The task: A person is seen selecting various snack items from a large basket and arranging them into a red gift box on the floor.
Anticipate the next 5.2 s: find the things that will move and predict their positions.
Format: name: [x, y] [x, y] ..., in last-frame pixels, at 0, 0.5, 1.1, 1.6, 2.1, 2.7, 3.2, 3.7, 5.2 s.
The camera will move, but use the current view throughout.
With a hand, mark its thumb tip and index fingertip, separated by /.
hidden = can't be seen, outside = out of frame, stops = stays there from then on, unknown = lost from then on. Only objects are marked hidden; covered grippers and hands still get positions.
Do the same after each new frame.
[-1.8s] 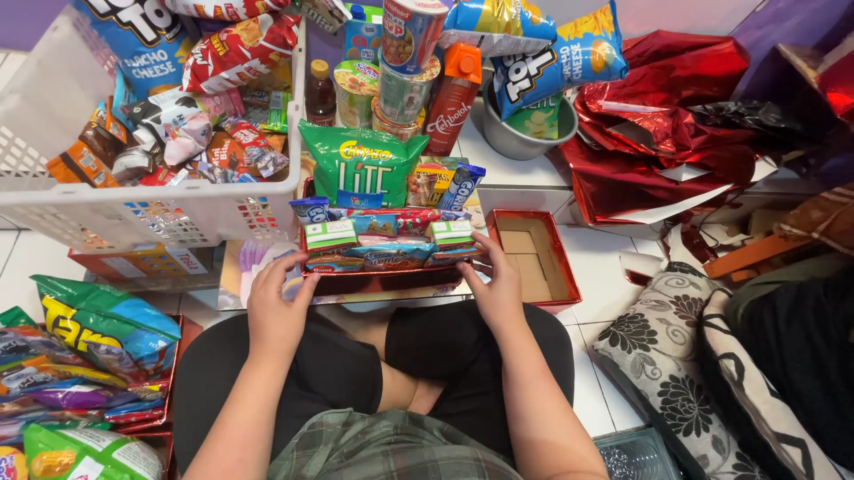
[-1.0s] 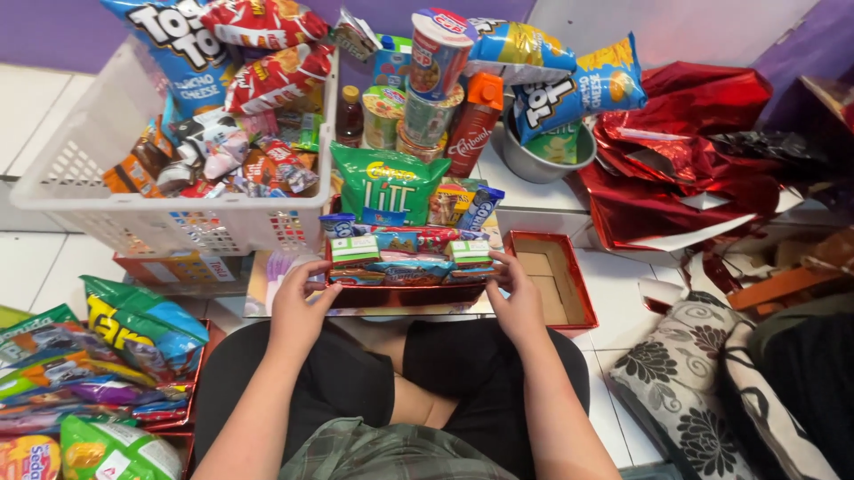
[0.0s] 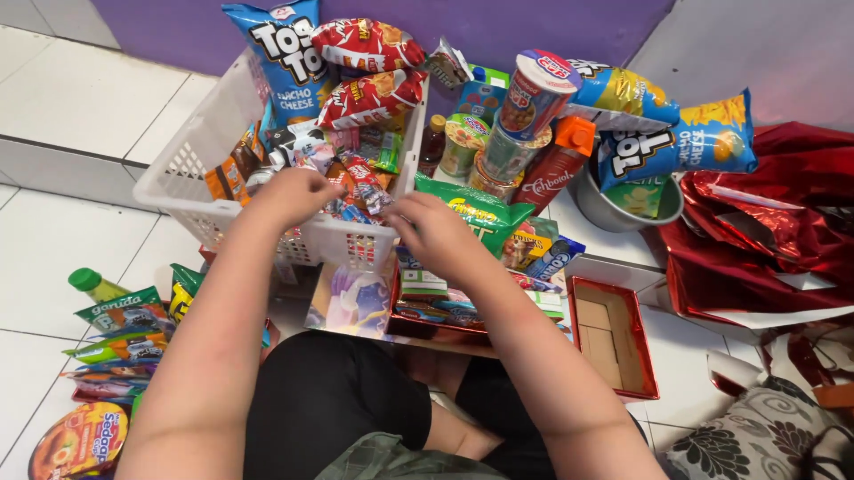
orange and brown snack packet: [227, 180] [227, 180] hidden hidden [333, 153] [476, 330] [486, 352] [587, 269] hidden
left hand: [338, 190]/[329, 197] [331, 209]/[330, 202] [252, 176]/[253, 174] [232, 190]/[230, 185] [307, 160]/[314, 140] [462, 345]/[460, 319] [460, 359]/[457, 304] [509, 296]/[516, 277] [518, 246]/[523, 238]
right hand: [391, 219]/[385, 217] [361, 207]/[369, 221] [359, 218]/[364, 209] [349, 213]/[358, 213] [362, 207]/[368, 142] [505, 347]/[499, 340] [512, 358]/[517, 351] [593, 283]/[588, 266] [563, 264]/[564, 258]

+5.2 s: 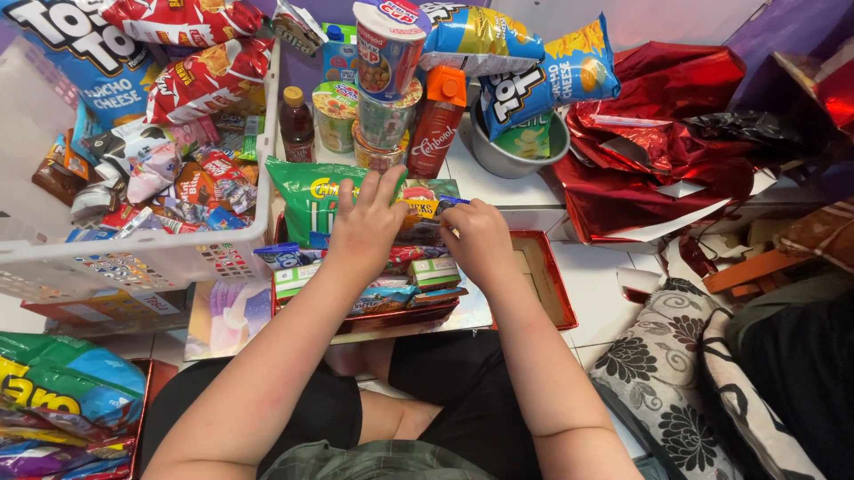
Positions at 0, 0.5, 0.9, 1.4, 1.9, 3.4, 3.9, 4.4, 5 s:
left hand: [394, 221]/[394, 213] [398, 228]/[399, 214] [393, 221]/[395, 219] [387, 226]/[384, 214] [318, 320]/[311, 298] [78, 242]/[56, 240] [105, 275]/[87, 266] [100, 278]/[77, 272] [125, 209]/[101, 168]
right hand: [443, 229]/[441, 223] [440, 224]/[433, 222] [435, 233]/[427, 222] [459, 229]/[458, 220] [446, 298]/[447, 271] [165, 219]/[176, 223] [171, 233]/[185, 240] [168, 230]/[180, 237] [158, 229]/[193, 184]

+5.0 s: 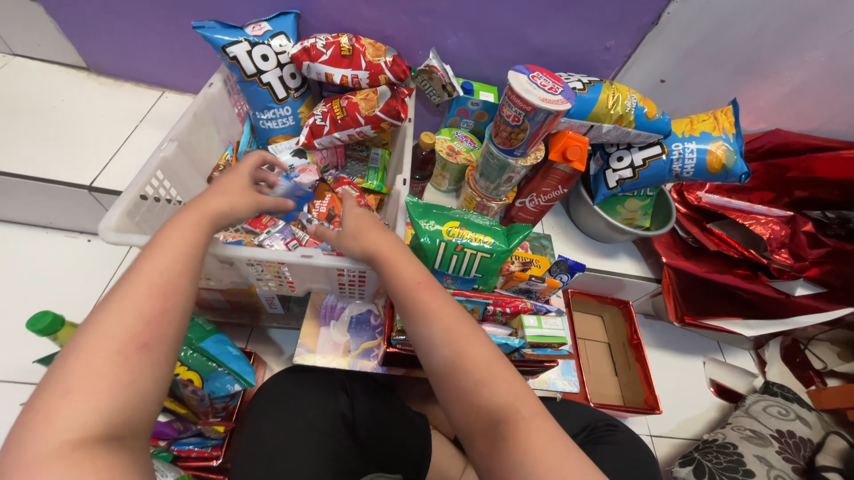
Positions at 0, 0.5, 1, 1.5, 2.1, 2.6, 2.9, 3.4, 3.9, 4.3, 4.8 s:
small blue snack packet: [291, 197] [361, 154] [358, 161] [357, 162] [368, 150] [430, 376] [456, 440] [456, 424] [478, 429] [499, 401] [534, 276]
small blue snack packet: hidden hidden hidden hidden [272, 179] [379, 365] [404, 419] [408, 429] [427, 447] [463, 386] [479, 268]
left hand: [292, 209]/[282, 171] [352, 222]/[347, 205] [342, 253]/[355, 241] [341, 262]/[349, 251] [286, 165]/[286, 160] [393, 350]/[401, 332] [431, 432]/[425, 392] [435, 438]/[422, 401] [451, 459]/[445, 421] [487, 389]/[487, 359] [499, 272]/[509, 255]
right hand: [316, 230]/[344, 196] [363, 179]/[365, 181] [355, 184]/[361, 191] [357, 187]/[361, 192] [365, 176]/[365, 183] [452, 380]/[447, 379] [483, 425]/[468, 429] [454, 444]/[456, 423] [493, 436]/[488, 422] [495, 424]/[501, 380] [547, 279]/[550, 272]

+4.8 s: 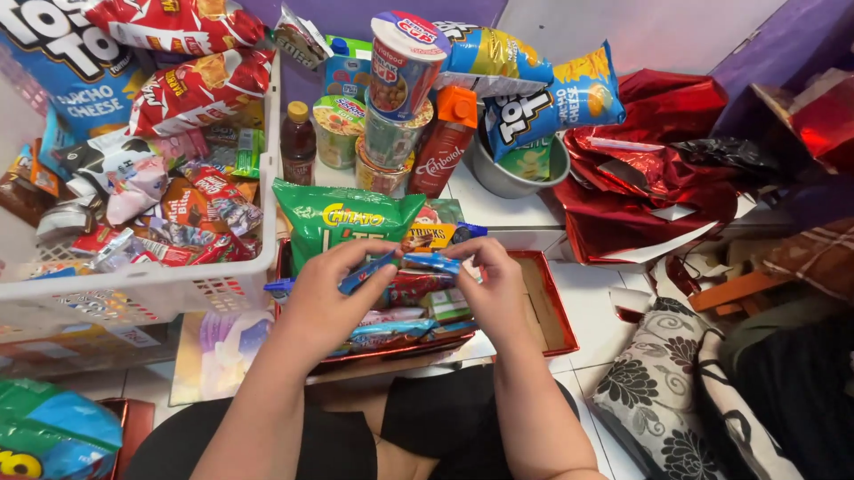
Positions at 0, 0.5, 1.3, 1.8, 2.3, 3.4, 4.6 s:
small blue snack packet: [432, 264] [409, 254] [405, 265] [400, 266] [402, 271] hidden hidden
small blue snack packet: [367, 273] [368, 280] [294, 276] [298, 280] [376, 305] [424, 266] [392, 267]
left hand: [391, 273]/[398, 252] [379, 282]/[390, 264] [318, 267]/[326, 243] [320, 273]/[330, 247] [385, 321]/[379, 259] [411, 309]/[395, 270] [337, 275]/[343, 257]
right hand: [447, 264]/[448, 257] [413, 268]/[406, 247] [429, 271]/[417, 261] [421, 270]/[411, 259] [433, 287]/[426, 271] [448, 275]/[443, 265] [404, 268]/[397, 261]

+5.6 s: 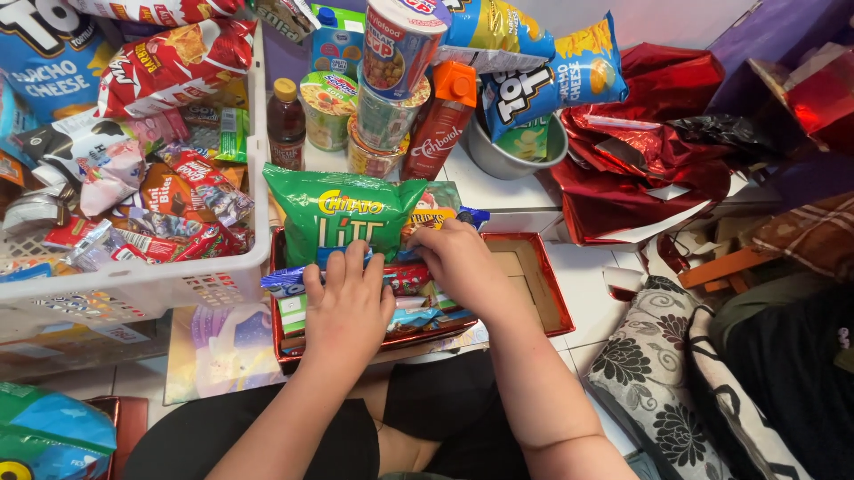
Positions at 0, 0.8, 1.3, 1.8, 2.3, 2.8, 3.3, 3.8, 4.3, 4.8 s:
small blue snack packet: [410, 252] [408, 258] [399, 258] [392, 259] [394, 254] [408, 253] [410, 248] [420, 254] [422, 248] [410, 254]
left hand: [385, 285]/[375, 264] [380, 288]/[376, 268] [380, 286]/[384, 243] [328, 263]/[335, 226] [326, 265]/[335, 236] [381, 277]/[379, 251] [398, 285]/[379, 235] [392, 281]/[387, 266] [397, 295]/[386, 265] [396, 296]/[387, 280]
right hand: [426, 252]/[413, 251] [415, 265]/[403, 259] [404, 264]/[398, 259] [403, 264]/[396, 254] [413, 248]/[403, 243] [439, 254]/[432, 244] [430, 258]/[432, 249] [415, 273]/[421, 246] [437, 258]/[429, 245] [424, 263]/[416, 251]

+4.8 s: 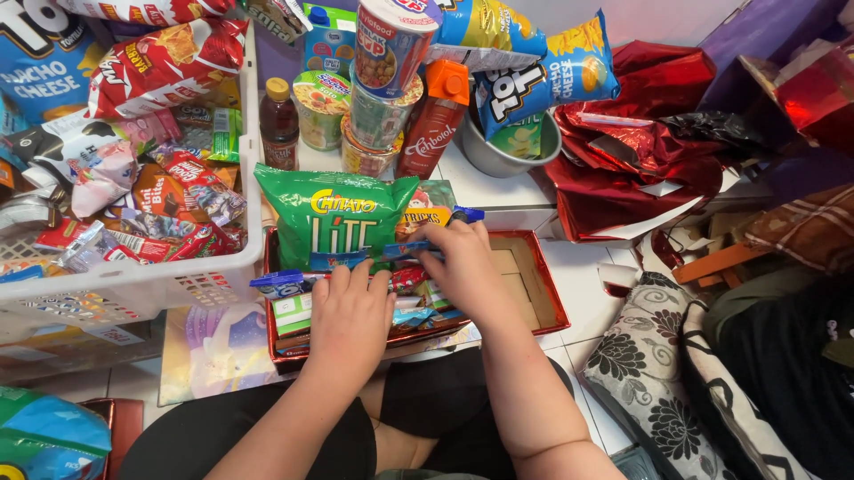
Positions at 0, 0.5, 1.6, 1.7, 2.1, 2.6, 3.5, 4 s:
small blue snack packet: [407, 249] [396, 263] [437, 257] [437, 257] [441, 248] [440, 249] [460, 257] [455, 239]
left hand: [393, 291]/[384, 275] [389, 290]/[384, 277] [322, 263]/[321, 252] [319, 259]/[316, 252] [348, 257]/[348, 248] [423, 285]/[408, 258] [438, 288]/[426, 267] [435, 288]/[422, 261]
right hand: [421, 258]/[412, 246] [410, 264]/[406, 256] [457, 254]/[451, 242] [455, 263]/[449, 249] [458, 248]/[450, 240] [452, 254]/[448, 239] [493, 255]/[484, 250] [478, 242]/[470, 233]

